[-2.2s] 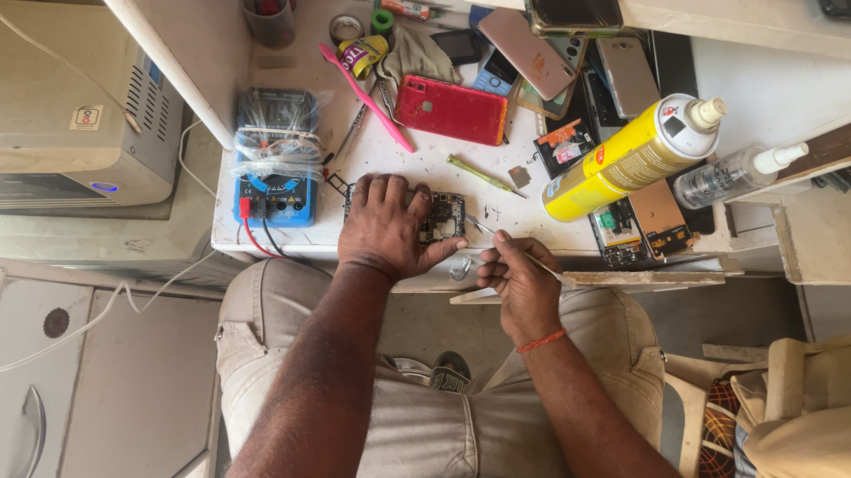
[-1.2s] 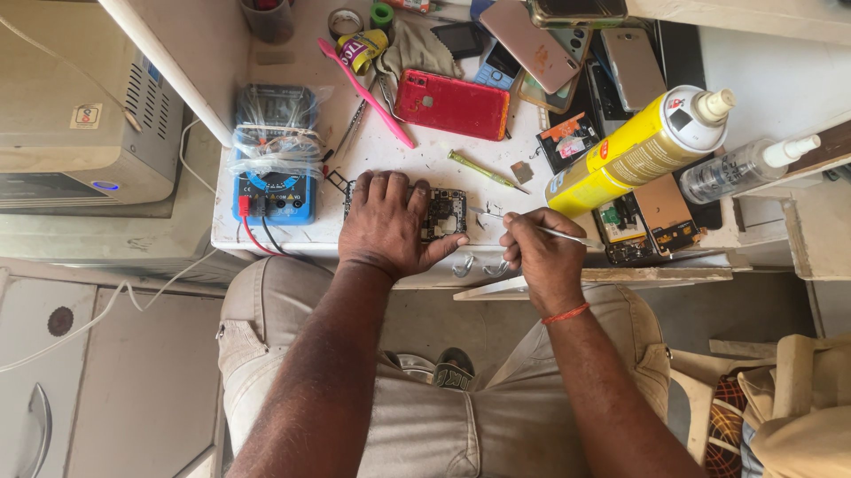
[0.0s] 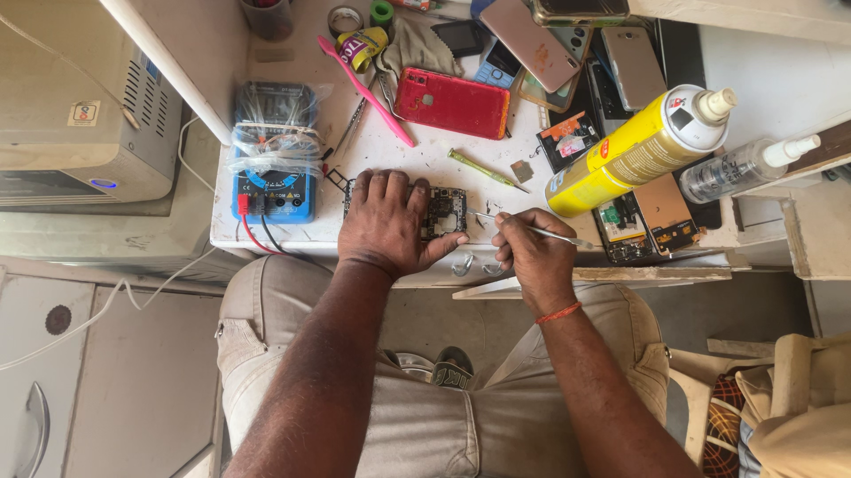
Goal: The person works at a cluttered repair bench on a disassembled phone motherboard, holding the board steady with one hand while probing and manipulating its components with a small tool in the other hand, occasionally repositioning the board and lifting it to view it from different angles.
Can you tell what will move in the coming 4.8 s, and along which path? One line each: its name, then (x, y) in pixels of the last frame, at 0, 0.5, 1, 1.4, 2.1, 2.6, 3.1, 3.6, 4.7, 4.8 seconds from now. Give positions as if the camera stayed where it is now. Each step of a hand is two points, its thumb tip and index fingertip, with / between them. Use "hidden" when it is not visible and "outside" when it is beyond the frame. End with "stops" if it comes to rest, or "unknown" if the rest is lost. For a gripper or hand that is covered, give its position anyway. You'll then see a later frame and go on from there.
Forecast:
thin metal pry tool: (524, 226) (534, 226) (530, 236) (496, 228) (489, 209) (488, 199) stops
left hand: (464, 242)/(416, 184) (463, 241)/(416, 187) (464, 240)/(417, 186) (462, 245)/(417, 185) (462, 247)/(416, 186) (461, 249)/(416, 188) (462, 244)/(417, 185) (462, 247)/(416, 188) (439, 246)/(416, 185) (439, 244)/(417, 184)
right hand: (500, 218)/(501, 228) (512, 217)/(510, 228) (506, 219)/(503, 204) (495, 231)/(480, 208) (499, 221)/(477, 204) (498, 205)/(473, 185) (482, 236)/(469, 191) (475, 246)/(469, 195) (466, 249)/(465, 196) (467, 249)/(465, 196)

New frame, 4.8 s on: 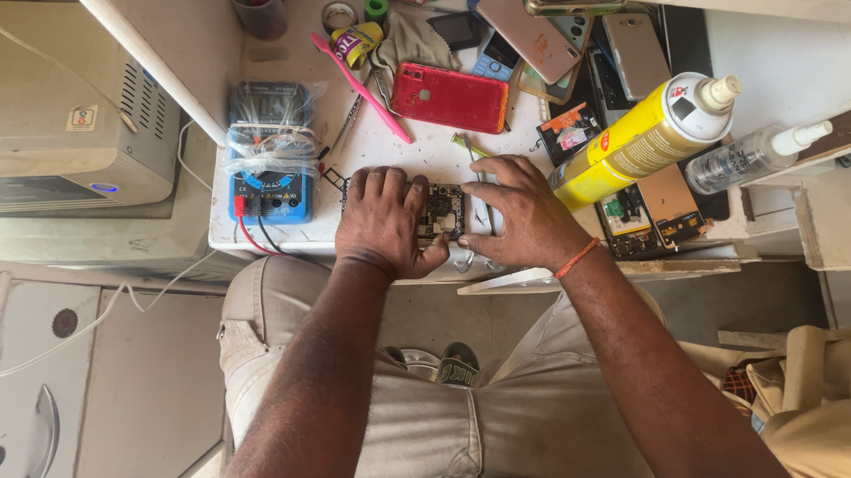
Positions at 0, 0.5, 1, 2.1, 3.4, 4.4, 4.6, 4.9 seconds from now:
right hand: (469, 245)/(466, 192) (472, 243)/(469, 194) (470, 242)/(464, 187) (472, 239)/(471, 191) (474, 241)/(471, 190) (466, 212)/(468, 208) stops

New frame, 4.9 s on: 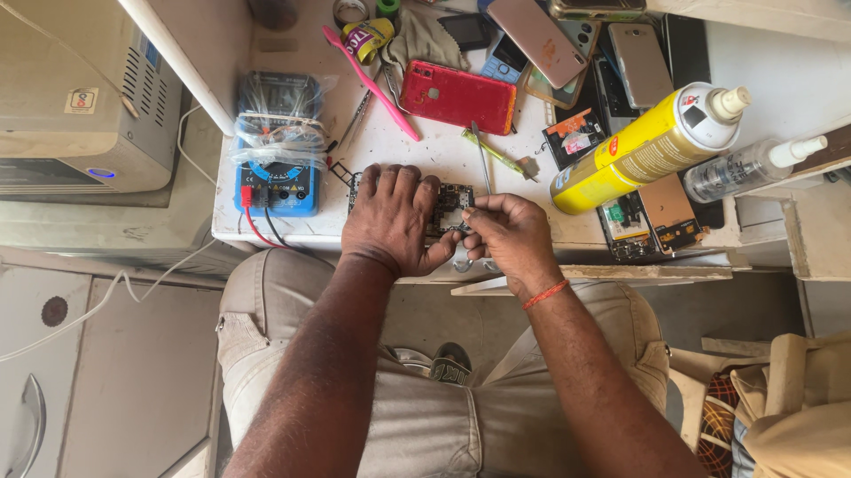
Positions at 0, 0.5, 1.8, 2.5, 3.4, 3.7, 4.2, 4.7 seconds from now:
left hand: (451, 239)/(424, 183) (457, 236)/(425, 185) (417, 187)/(419, 188) (412, 173)/(419, 156) (417, 230)/(420, 221) (425, 228)/(421, 225) stops

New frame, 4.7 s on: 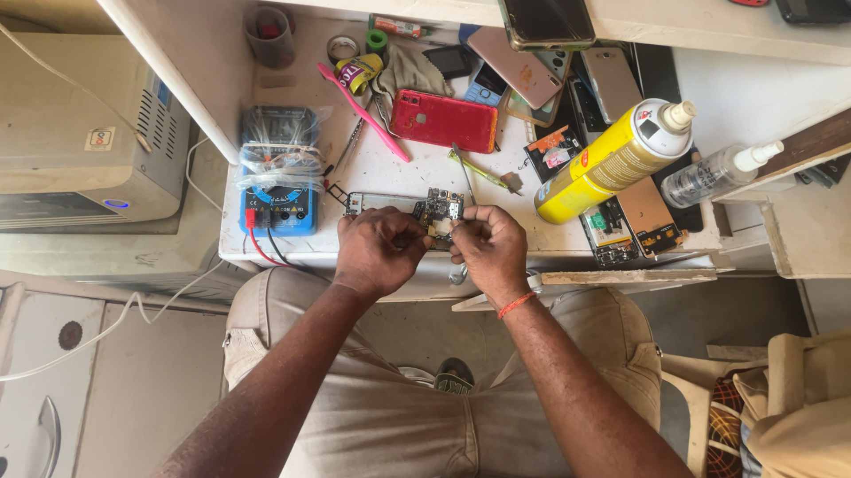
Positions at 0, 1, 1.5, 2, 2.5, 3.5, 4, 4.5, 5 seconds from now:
yellow-green screwdriver: (483, 173) (483, 173) (483, 173) (483, 173) (483, 173) (474, 167) (475, 172) (501, 151) (490, 164)
left hand: (427, 245)/(417, 243) (427, 243)/(416, 241) (394, 213)/(397, 221) (402, 173)/(399, 163) (444, 197)/(438, 182) (441, 203)/(433, 187) stops
right hand: (455, 225)/(459, 219) (453, 223)/(457, 218) (459, 219)/(462, 214) (467, 212)/(469, 206) (452, 212)/(453, 207) (490, 181)/(493, 168) (490, 189)/(495, 181) (489, 174)/(492, 171) (474, 182)/(535, 116)

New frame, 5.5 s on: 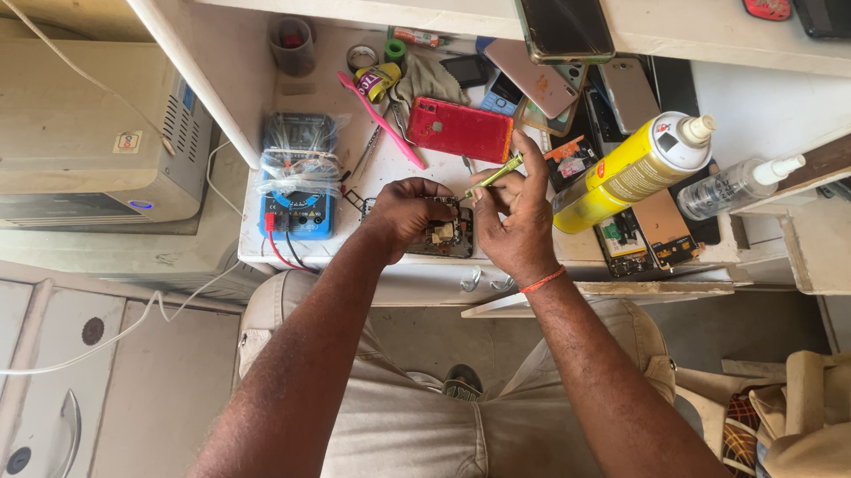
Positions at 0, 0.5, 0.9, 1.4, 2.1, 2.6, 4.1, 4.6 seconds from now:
yellow-green screwdriver: (496, 175) (493, 178) (481, 178) stops
right hand: (479, 192)/(523, 133) (478, 192)/(518, 136) (466, 186)/(481, 152) (469, 173)/(481, 153) (462, 187)/(475, 151) (462, 189)/(479, 153) (465, 188)/(472, 153) (461, 191)/(484, 163)

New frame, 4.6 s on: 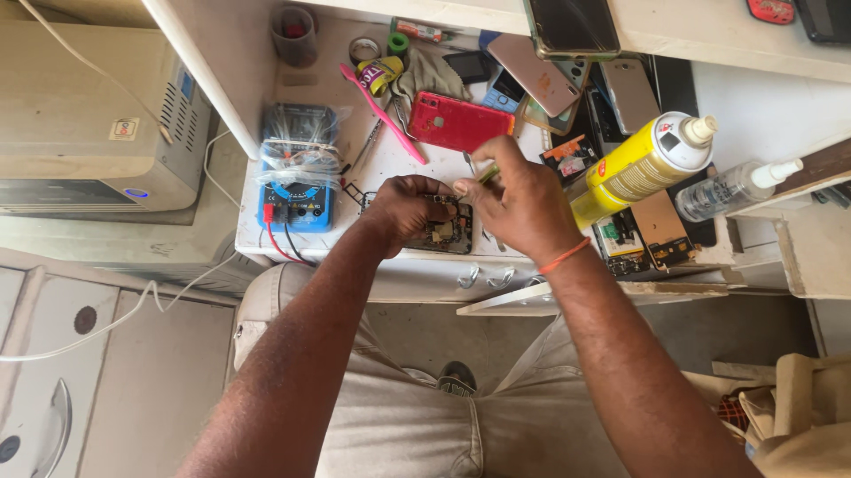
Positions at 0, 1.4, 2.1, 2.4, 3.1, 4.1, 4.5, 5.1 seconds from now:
yellow-green screwdriver: (481, 175) (499, 177) (502, 194) (499, 195) (499, 196) (486, 202) stops
right hand: (461, 187)/(485, 159) (481, 179)/(501, 153) (484, 202)/(500, 173) (479, 204)/(495, 175) (480, 206)/(495, 177) (479, 212)/(478, 181) (476, 209)/(490, 187) (473, 213)/(478, 187)

